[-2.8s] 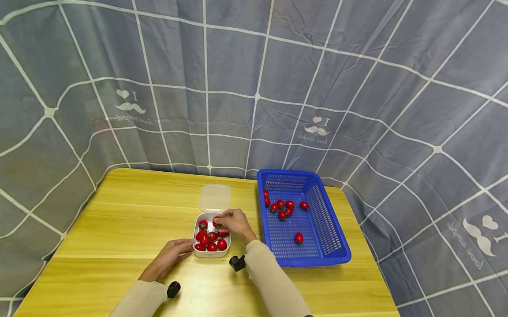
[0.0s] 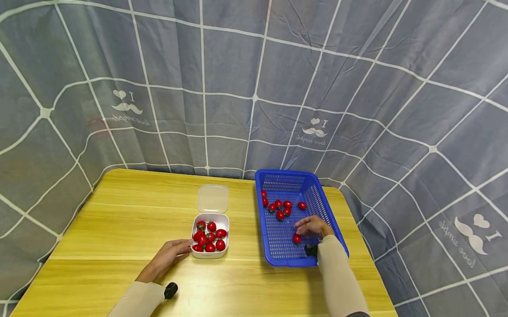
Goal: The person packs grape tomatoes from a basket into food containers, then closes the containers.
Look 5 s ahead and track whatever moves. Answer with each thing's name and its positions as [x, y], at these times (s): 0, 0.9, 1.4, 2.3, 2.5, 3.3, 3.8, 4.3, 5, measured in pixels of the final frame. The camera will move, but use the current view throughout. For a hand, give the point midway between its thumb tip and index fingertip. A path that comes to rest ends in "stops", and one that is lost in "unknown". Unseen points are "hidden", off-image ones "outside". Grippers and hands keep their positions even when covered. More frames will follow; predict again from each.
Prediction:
red grape tomato: [297, 239] [295, 238] [287, 226] [262, 217] [255, 217] [227, 227] [221, 231] [217, 232] [217, 232]
right hand: [294, 231] [291, 237] [283, 225] [258, 215] [251, 216] [223, 228] [218, 231] [229, 222] [266, 202]

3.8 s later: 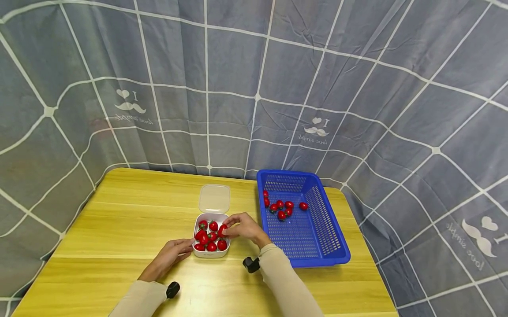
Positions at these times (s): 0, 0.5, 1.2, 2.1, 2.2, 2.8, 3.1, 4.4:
red grape tomato: [282, 215] [282, 215] [282, 215] [281, 215] [279, 216] [275, 219] [274, 215] [251, 210]
right hand: [220, 231] [230, 221] [267, 202] [276, 215] [275, 218] [272, 222] [270, 217] [247, 211]

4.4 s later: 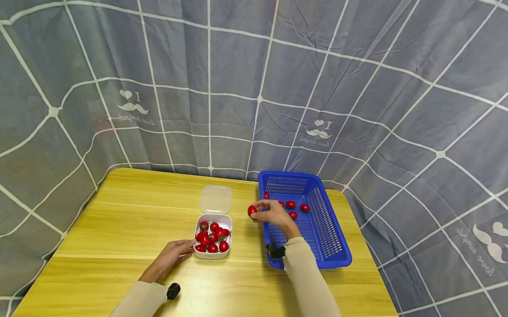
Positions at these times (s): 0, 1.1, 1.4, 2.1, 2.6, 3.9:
red grape tomato: [252, 211] [221, 238] [219, 244] stops
right hand: [248, 212] [218, 241] [221, 238] [263, 206] [289, 204] [285, 218]

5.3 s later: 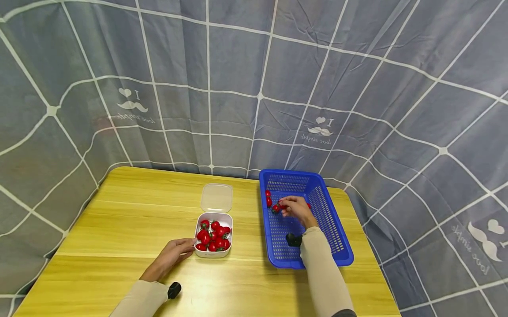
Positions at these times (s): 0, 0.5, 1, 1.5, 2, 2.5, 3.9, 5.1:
red grape tomato: [283, 207] [275, 202] [259, 206] [236, 212] [221, 219] [210, 228] stops
right hand: [278, 202] [271, 198] [253, 204] [231, 213] [215, 219] [208, 223] [268, 192] [302, 209]

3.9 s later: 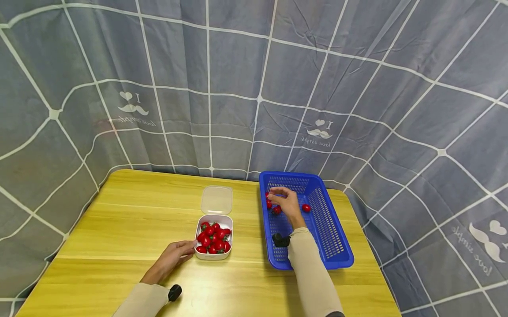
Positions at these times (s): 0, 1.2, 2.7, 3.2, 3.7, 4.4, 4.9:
red grape tomato: [306, 208] [305, 209] [293, 206] [285, 205] [275, 204] [257, 208] [239, 211]
right hand: [268, 193] [302, 210] [290, 206] [282, 204] [271, 203] [254, 208] [234, 212]

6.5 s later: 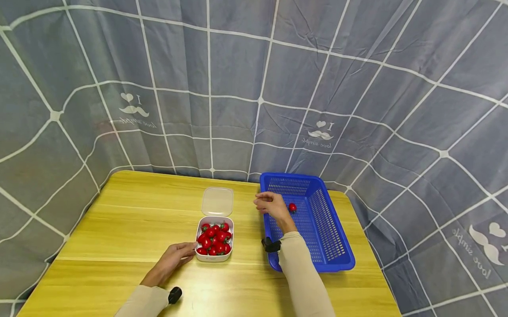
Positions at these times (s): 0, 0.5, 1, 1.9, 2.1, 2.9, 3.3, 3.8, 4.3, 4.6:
red grape tomato: [277, 212] [277, 212] [277, 212] [273, 216] [272, 217] [273, 208] [274, 206] [264, 207] [243, 216] [230, 224]
right hand: [252, 200] [272, 199] [276, 210] [268, 218] [268, 219] [271, 210] [271, 207] [260, 208] [239, 217] [226, 226]

